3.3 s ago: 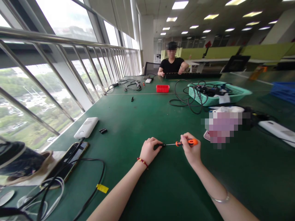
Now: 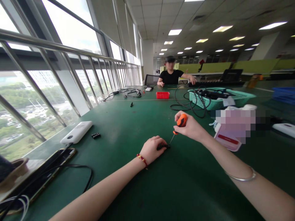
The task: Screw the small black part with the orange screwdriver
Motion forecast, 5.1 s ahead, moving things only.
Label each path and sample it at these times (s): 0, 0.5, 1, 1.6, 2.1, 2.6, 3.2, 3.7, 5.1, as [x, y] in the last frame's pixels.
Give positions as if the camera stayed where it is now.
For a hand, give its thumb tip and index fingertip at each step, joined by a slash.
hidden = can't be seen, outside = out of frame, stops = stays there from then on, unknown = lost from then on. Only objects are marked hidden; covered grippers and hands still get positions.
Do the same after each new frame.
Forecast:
orange and black screwdriver: [178, 128] [177, 128] [175, 128] [179, 131] [180, 135] [182, 140] [188, 143] [186, 143] [184, 147]
small black plastic part: [165, 146] [166, 146] [165, 146] [164, 145] [162, 143] [162, 146] [163, 145] [161, 145] [159, 144]
left hand: [164, 149]/[167, 147] [165, 149]/[167, 147] [165, 149]/[167, 147] [164, 148]/[165, 146] [161, 146]/[162, 145] [163, 149]/[164, 140] [162, 147]/[162, 146] [161, 147]/[161, 146] [159, 146]/[159, 145]
right hand: [174, 128]/[177, 123] [174, 128]/[176, 124] [172, 127]/[176, 125] [173, 126]/[177, 126] [176, 133]/[179, 134] [179, 142]/[180, 141] [186, 141]/[188, 142] [185, 141]/[187, 141] [182, 144]/[184, 148]

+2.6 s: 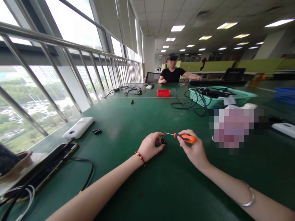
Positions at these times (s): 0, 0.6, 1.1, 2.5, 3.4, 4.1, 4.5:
orange and black screwdriver: [181, 137] [187, 139] [186, 139] [183, 143] [182, 142] [178, 136] [174, 138]
left hand: [163, 145]/[164, 137] [161, 143]/[161, 142] [160, 143]/[161, 142] [158, 142]/[159, 141] [158, 142]/[159, 142] [160, 141]/[161, 140] [164, 145]/[165, 144]
right hand: [178, 138]/[179, 137] [185, 137]/[187, 138] [184, 137]/[186, 137] [181, 141]/[183, 144] [178, 141]/[184, 138] [176, 140]/[174, 134] [170, 149]/[171, 141]

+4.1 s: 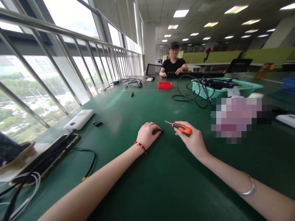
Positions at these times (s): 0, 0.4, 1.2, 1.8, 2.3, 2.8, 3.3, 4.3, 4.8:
orange and black screwdriver: [178, 126] [174, 129] [173, 128] [173, 129] [172, 130] [174, 129] [173, 129] [179, 125] [177, 126]
small black plastic part: [159, 131] [166, 134] [170, 136] [169, 136] [169, 137] [170, 136] [169, 137] stops
left hand: [160, 132]/[161, 132] [164, 135]/[165, 135] [168, 138]/[168, 136] [167, 137]/[168, 136] [167, 136]/[167, 136] [168, 138]/[168, 137] [168, 138]/[168, 136] [168, 140]/[167, 139] [168, 141]/[167, 139]
right hand: [176, 130]/[175, 124] [170, 139]/[171, 132] [173, 139]/[171, 135] [173, 138]/[171, 135] [172, 140]/[170, 136] [174, 137]/[171, 135] [173, 137]/[171, 135] [176, 132]/[176, 130] [176, 133]/[175, 131]

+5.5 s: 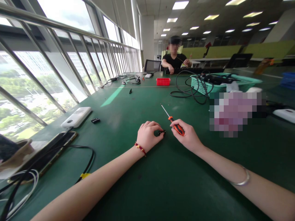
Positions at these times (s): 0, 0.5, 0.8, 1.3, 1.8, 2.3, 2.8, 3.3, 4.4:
orange and black screwdriver: [174, 123] [174, 123] [170, 126] [169, 127] [174, 121] [177, 120] [174, 122] [173, 122] [184, 118]
small black plastic part: [162, 133] [162, 133] [167, 132] [166, 133] [163, 133] [131, 133] [101, 134] [107, 133] [168, 137]
left hand: [163, 133]/[162, 133] [162, 135]/[163, 136] [166, 134]/[166, 137] [165, 133]/[165, 133] [163, 137]/[164, 137] [132, 135]/[131, 136] [101, 133]/[98, 135] [109, 133]/[106, 135] [169, 140]/[169, 138]
right hand: [173, 130]/[172, 128] [173, 130]/[171, 129] [169, 133]/[168, 132] [168, 134]/[166, 133] [173, 128]/[170, 127] [173, 132]/[171, 122] [171, 134]/[169, 125] [171, 134]/[169, 126] [182, 119]/[181, 118]

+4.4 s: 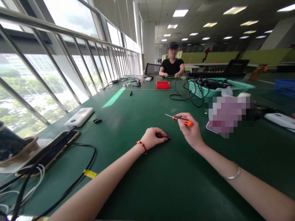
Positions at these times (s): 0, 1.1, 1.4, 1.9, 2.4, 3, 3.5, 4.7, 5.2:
orange and black screwdriver: [180, 120] [186, 124] [185, 124] [186, 123] [184, 123] [173, 120] stops
right hand: [179, 120]/[178, 119] [186, 114]/[188, 122] [185, 113]/[188, 121] [187, 112]/[189, 120] [182, 113]/[185, 120] [168, 113]/[176, 118] [168, 113]/[175, 114] [170, 114]/[174, 118] [169, 113]/[174, 118]

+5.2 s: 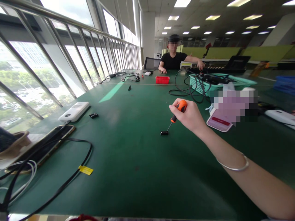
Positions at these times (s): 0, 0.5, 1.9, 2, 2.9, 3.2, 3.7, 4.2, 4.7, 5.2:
right hand: [170, 107]/[175, 113] [170, 110]/[173, 106] [175, 108]/[179, 110] [175, 108]/[179, 110] [176, 109]/[179, 108] [178, 107]/[177, 105] [177, 105]/[181, 108] [175, 105]/[179, 107] [172, 107]/[176, 108] [169, 106]/[177, 111]

